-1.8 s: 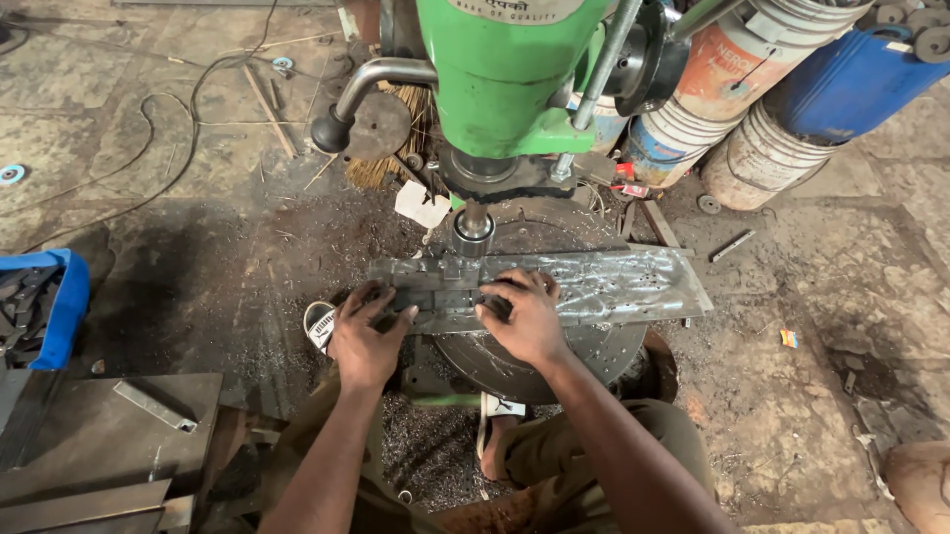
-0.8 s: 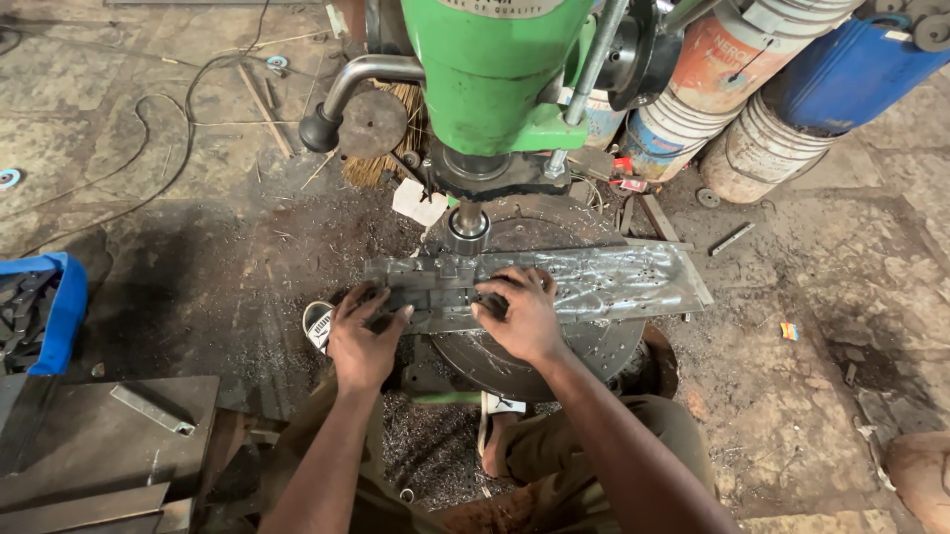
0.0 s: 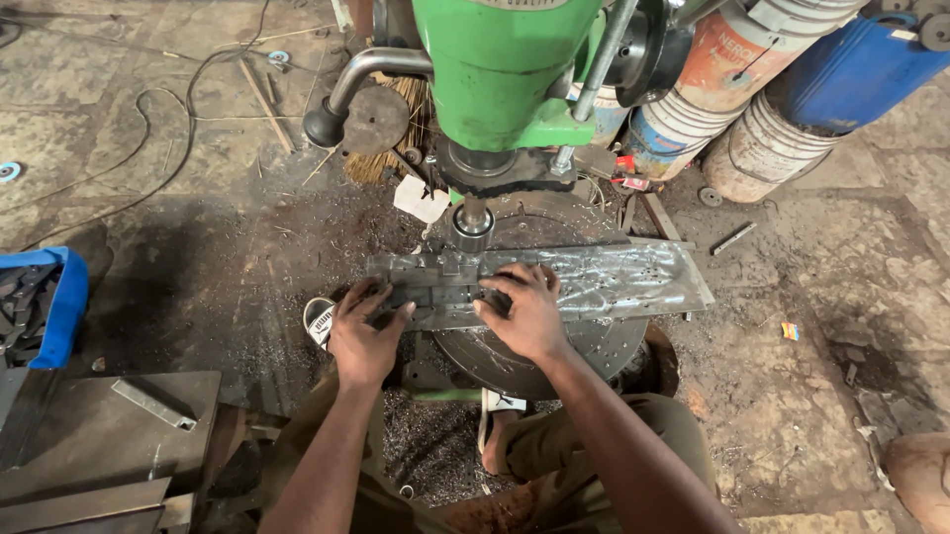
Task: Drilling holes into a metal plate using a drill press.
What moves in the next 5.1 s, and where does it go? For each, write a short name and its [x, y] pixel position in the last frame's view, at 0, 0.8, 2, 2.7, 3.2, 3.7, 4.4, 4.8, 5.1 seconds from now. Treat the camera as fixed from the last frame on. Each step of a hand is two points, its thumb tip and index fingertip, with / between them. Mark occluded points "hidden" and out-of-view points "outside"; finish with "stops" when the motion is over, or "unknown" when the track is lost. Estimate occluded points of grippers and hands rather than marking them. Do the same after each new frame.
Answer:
left hand: [407, 310]/[389, 293] [408, 310]/[386, 287] [432, 306]/[428, 289] [430, 302]/[427, 295] [428, 309]/[430, 297] [431, 303]/[410, 264] [433, 316]/[359, 250] [438, 313]/[410, 261] [440, 313]/[425, 279]

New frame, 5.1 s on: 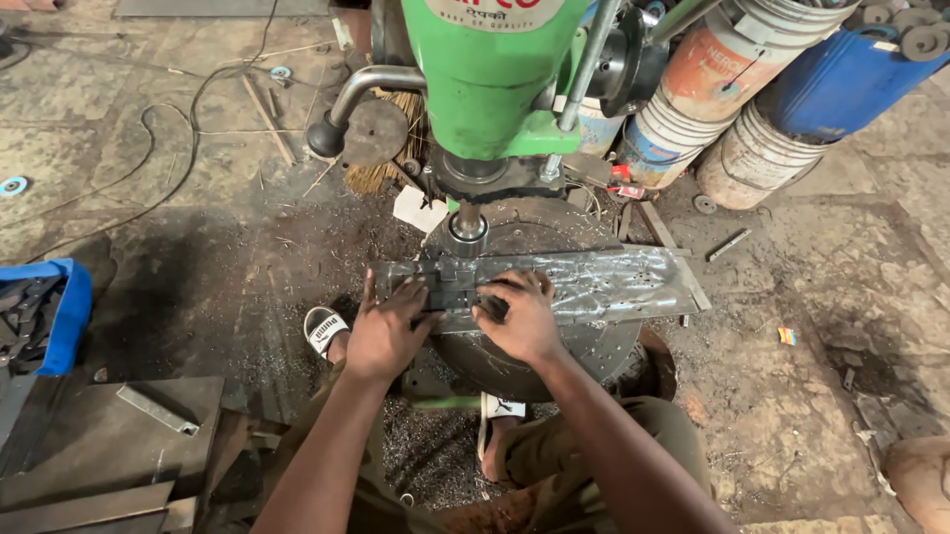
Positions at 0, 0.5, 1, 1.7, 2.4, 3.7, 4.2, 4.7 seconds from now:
drill press feed lever: [684, 19] [684, 19] [684, 19] [684, 19] hidden hidden [622, 174] [625, 137]

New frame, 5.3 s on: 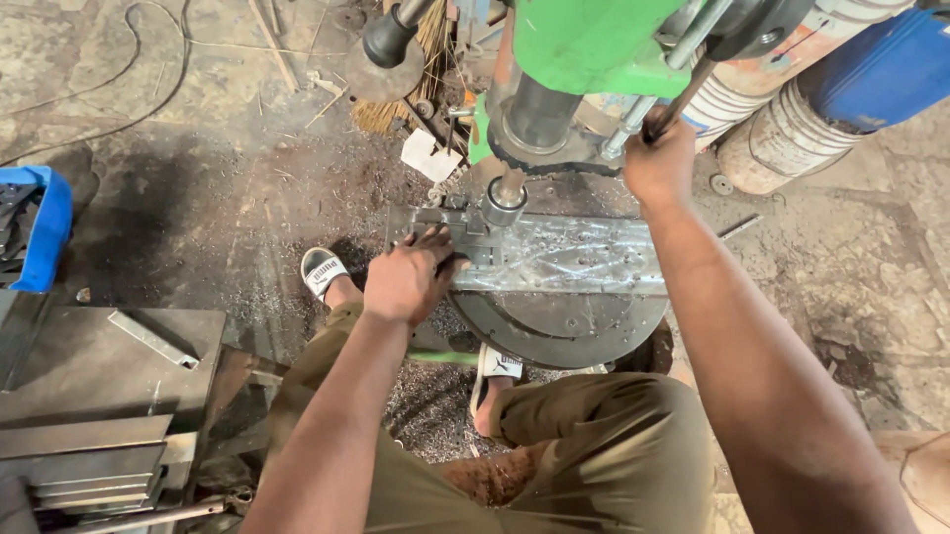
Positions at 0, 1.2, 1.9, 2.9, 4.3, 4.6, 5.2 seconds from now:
drill press feed lever: [681, 98] [681, 103] [688, 101] [689, 106] [691, 91] [685, 87] [664, 108]
right hand: [635, 140]/[640, 142] [631, 140]/[626, 129] [637, 124]/[632, 118] [632, 139]/[628, 155] [638, 123]/[624, 116] [638, 122]/[633, 119] [634, 121]/[637, 120]

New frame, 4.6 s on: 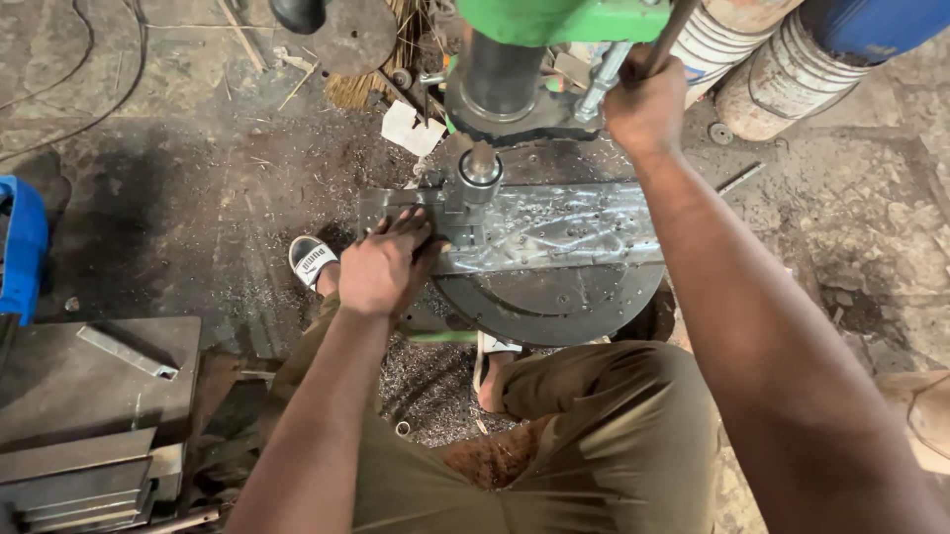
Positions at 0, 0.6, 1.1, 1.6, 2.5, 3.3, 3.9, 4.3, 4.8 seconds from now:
drill press feed lever: [671, 33] [650, 58] [647, 67] [648, 62] [653, 60] hidden hidden hidden hidden
left hand: [438, 246]/[428, 227] [433, 253]/[424, 228] [438, 261]/[427, 238] stops
right hand: [619, 77]/[614, 73] [616, 76]/[619, 74] [620, 71]/[619, 54] [609, 51]/[620, 41] [609, 47]/[621, 32] [609, 41]/[619, 35] [613, 25]/[623, 9] [641, 9]/outside [631, 3]/outside

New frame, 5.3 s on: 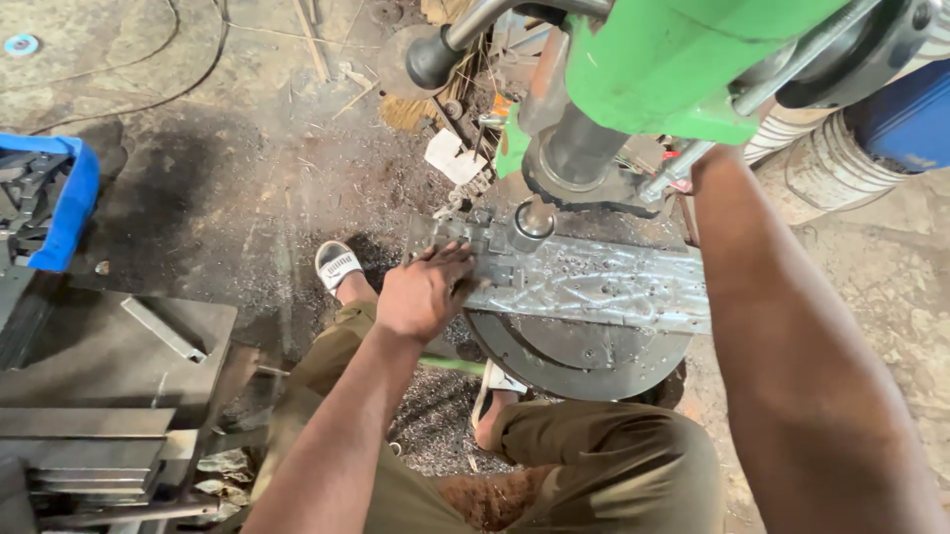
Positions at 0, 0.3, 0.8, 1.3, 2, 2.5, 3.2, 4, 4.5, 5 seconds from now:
drill press feed lever: hidden hidden [863, 201] outside outside stops
left hand: [480, 287]/[471, 262] [481, 292]/[470, 266] [479, 280]/[470, 255] [476, 282]/[465, 262] [484, 277]/[472, 259] stops
right hand: [685, 76]/[713, 65] [679, 112]/[686, 109] [921, 370]/[852, 346] outside [569, 272]/[576, 262] [527, 289]/[539, 257] [534, 286]/[544, 257] [532, 288]/[546, 257] stops

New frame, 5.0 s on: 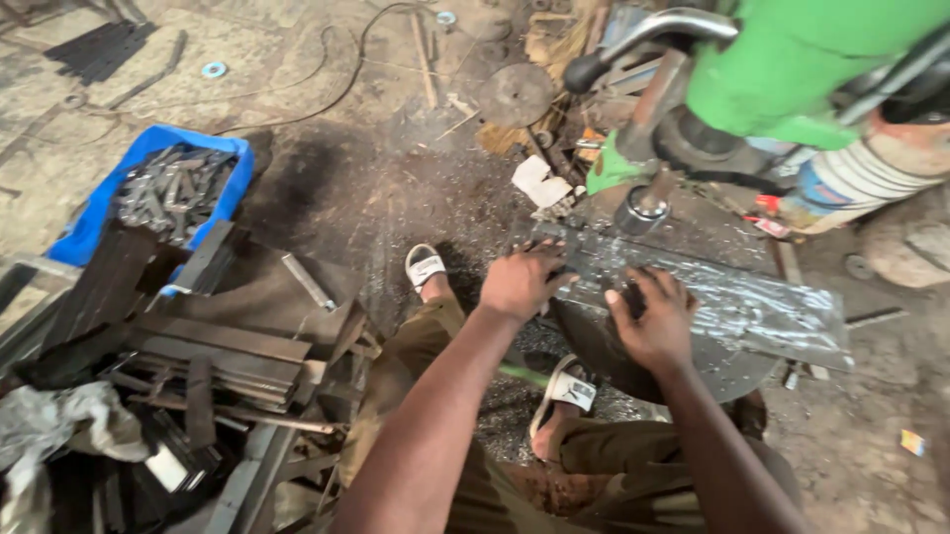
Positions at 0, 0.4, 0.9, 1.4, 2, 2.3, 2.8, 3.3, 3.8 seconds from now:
long steel jig plate: [680, 294] [673, 288] [666, 284] [667, 284] [660, 283] [666, 285] [664, 289] [677, 287] [674, 287]
small dark metal strips: hidden hidden [540, 254] [538, 257] [539, 259] [543, 260] [546, 269] [554, 268] [557, 275]
left hand: [575, 278]/[564, 263] [561, 281]/[554, 260] [536, 271]/[520, 240] [531, 269]/[523, 242] [534, 272]/[527, 251] [535, 276]/[527, 254] [538, 282]/[530, 259] [549, 297]/[532, 260] [570, 306]/[552, 263]
right hand: [611, 297]/[629, 270] [603, 297]/[622, 270] [599, 295]/[619, 260] [597, 296]/[610, 265] [603, 295]/[609, 271] [604, 294]/[613, 270] [612, 295]/[636, 272] stops

